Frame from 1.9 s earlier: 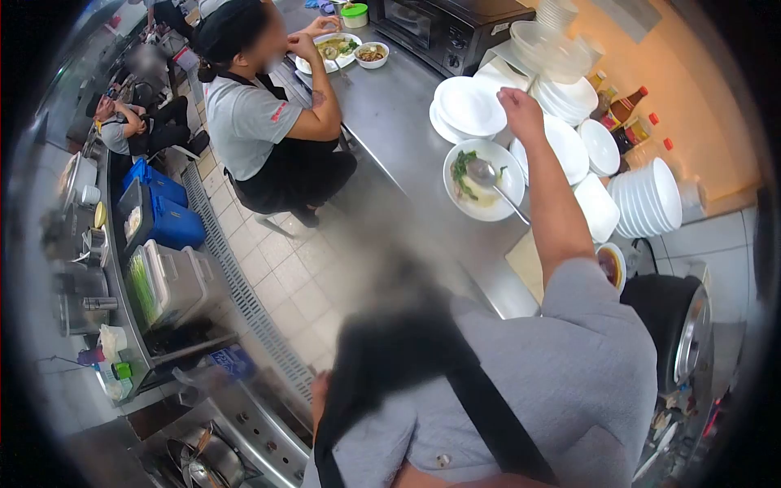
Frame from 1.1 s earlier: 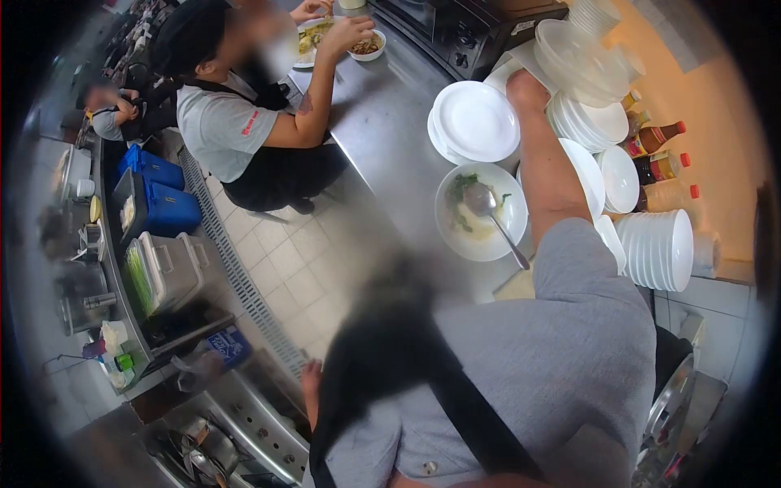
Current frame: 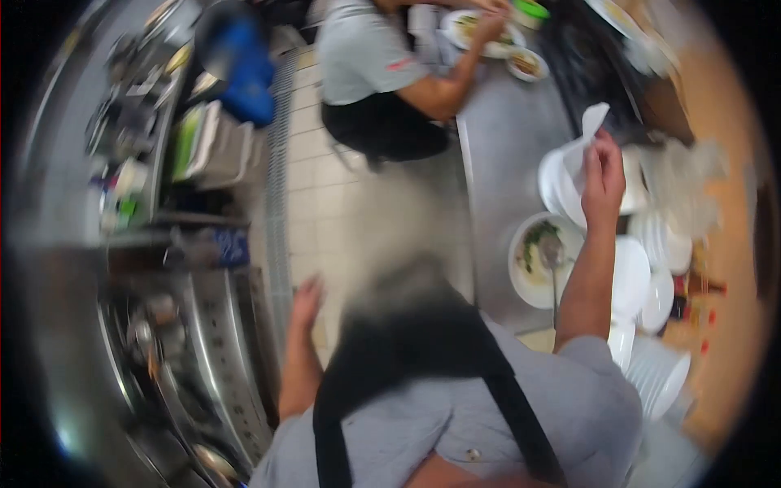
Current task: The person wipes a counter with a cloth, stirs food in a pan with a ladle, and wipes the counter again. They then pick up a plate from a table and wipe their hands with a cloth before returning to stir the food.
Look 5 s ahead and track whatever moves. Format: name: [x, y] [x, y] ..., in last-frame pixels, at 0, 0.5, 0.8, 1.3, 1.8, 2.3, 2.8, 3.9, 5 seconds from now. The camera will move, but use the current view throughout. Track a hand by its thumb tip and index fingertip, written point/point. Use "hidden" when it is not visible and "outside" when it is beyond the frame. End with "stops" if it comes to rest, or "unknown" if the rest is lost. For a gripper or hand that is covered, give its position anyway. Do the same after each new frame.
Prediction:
white paper napkin: [594, 121] [284, 307] [276, 376] [238, 413] [248, 417] [273, 469] hidden [421, 460] hidden
left hand: [318, 278]/[319, 272] [246, 287]/[293, 263] [243, 365]/[265, 350] [235, 419]/[248, 404] [244, 429]/[245, 417] [279, 483]/[271, 469] outside [414, 457]/[414, 456] outside
right hand: [590, 147]/[589, 143] [274, 318]/[271, 295] [266, 376]/[271, 367] [228, 408]/[231, 412] [248, 409]/[252, 411] [298, 480]/[282, 472] outside [296, 454]/[296, 448] [294, 462]/[293, 461]

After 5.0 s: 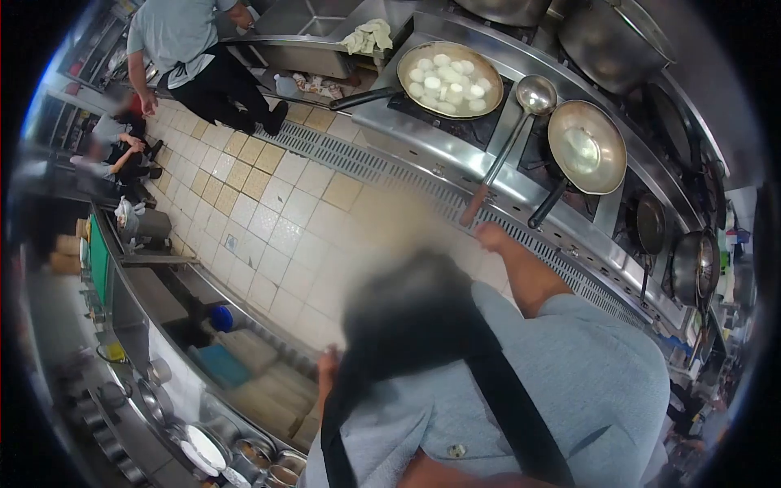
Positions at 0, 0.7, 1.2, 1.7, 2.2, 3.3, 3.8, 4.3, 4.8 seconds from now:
long steel ladle with wooden handle: [506, 146] [506, 146] [498, 132] [526, 125] [466, 139] [399, 99] [436, 113] [419, 110] [409, 108]
left hand: [339, 342]/[335, 338] [287, 264]/[286, 261] [283, 216]/[283, 215] [305, 220]/[311, 217] [325, 157]/[327, 150] [298, 163]/[301, 160] [304, 149]/[304, 153] [297, 165]/[298, 165] [300, 164]/[300, 161]
right hand: [478, 239]/[479, 235] [495, 211]/[477, 223] [465, 166]/[458, 169] [436, 194]/[458, 182] [420, 173]/[451, 167] [367, 112]/[381, 113] [388, 122]/[420, 119] [387, 118]/[403, 117] [371, 121]/[395, 122]

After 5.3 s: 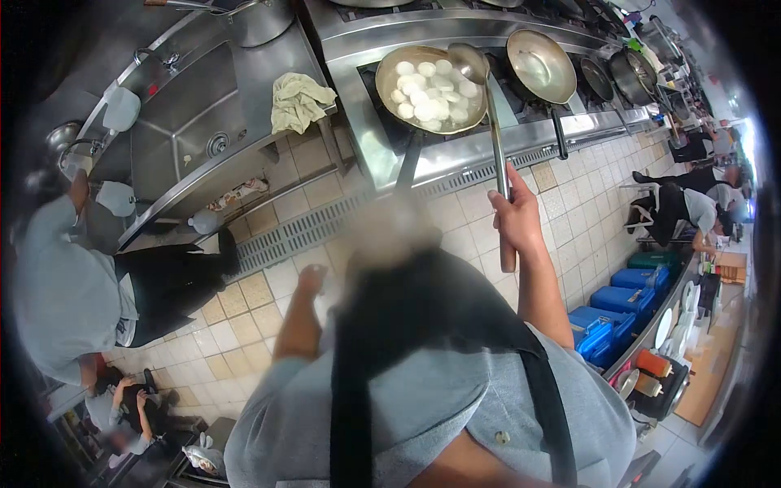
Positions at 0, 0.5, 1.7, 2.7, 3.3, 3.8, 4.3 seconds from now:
long steel ladle with wooden handle: [495, 144] [469, 152] [490, 141] [480, 143] [491, 155] [478, 148] [494, 130]
right hand: [492, 193]/[502, 164] [483, 185]/[475, 170] [486, 184]/[500, 156] [495, 183]/[490, 160] [490, 189]/[497, 164] [497, 182]/[488, 165] [492, 177]/[501, 149]

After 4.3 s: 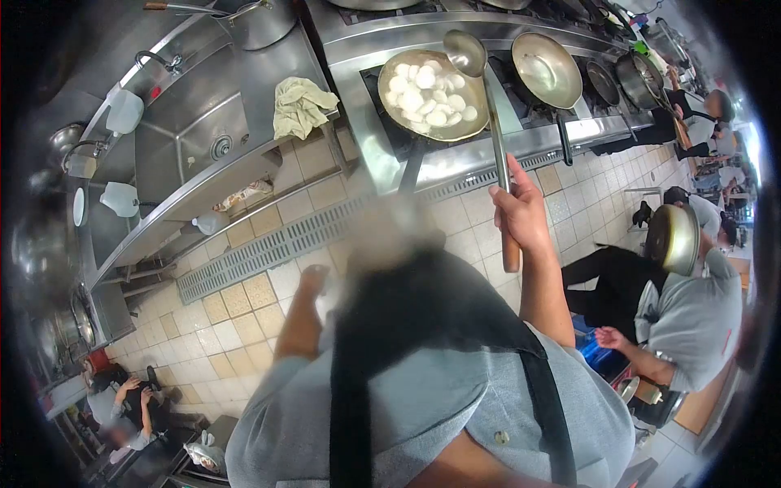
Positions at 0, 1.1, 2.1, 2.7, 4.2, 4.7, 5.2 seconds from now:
long steel ladle with wooden handle: [497, 139] [499, 149] [526, 121] [509, 115] stops
left hand: [327, 264]/[326, 267] [332, 267]/[326, 271] [368, 280]/[360, 280] [363, 298]/[360, 293] [334, 316]/[334, 314] [299, 322]/[298, 316] [293, 313]/[294, 309]
right hand: [494, 188]/[503, 158] [497, 212]/[507, 176] [536, 154]/[531, 139] [536, 163]/[536, 155] [465, 345]/[466, 342] [430, 323]/[430, 322] [431, 336]/[431, 335]

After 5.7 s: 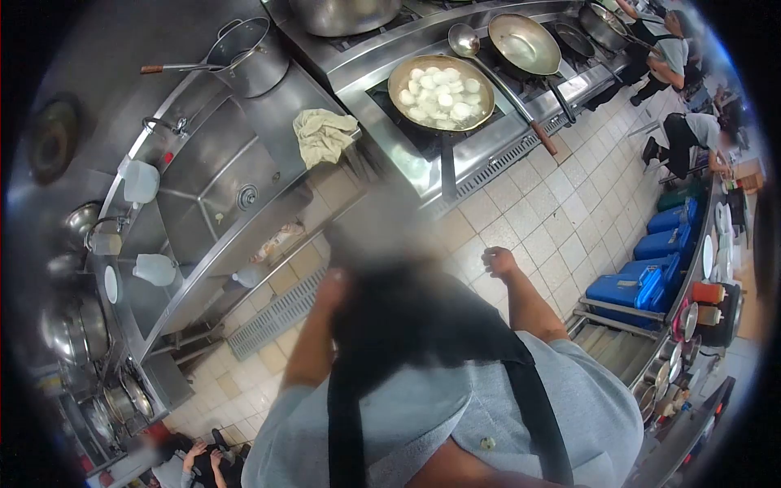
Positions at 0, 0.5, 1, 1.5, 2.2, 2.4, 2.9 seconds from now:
left hand: [355, 275]/[348, 270] [329, 240]/[328, 243] [326, 270]/[326, 268] [351, 203]/[354, 195] [313, 213]/[327, 202] [298, 199]/[312, 188] [276, 217]/[279, 216]
right hand: [484, 256]/[483, 253] [484, 299]/[482, 299] [482, 263]/[481, 261] [485, 275]/[485, 276] [484, 284]/[483, 282] [482, 285]/[481, 281] [487, 275]/[487, 275]

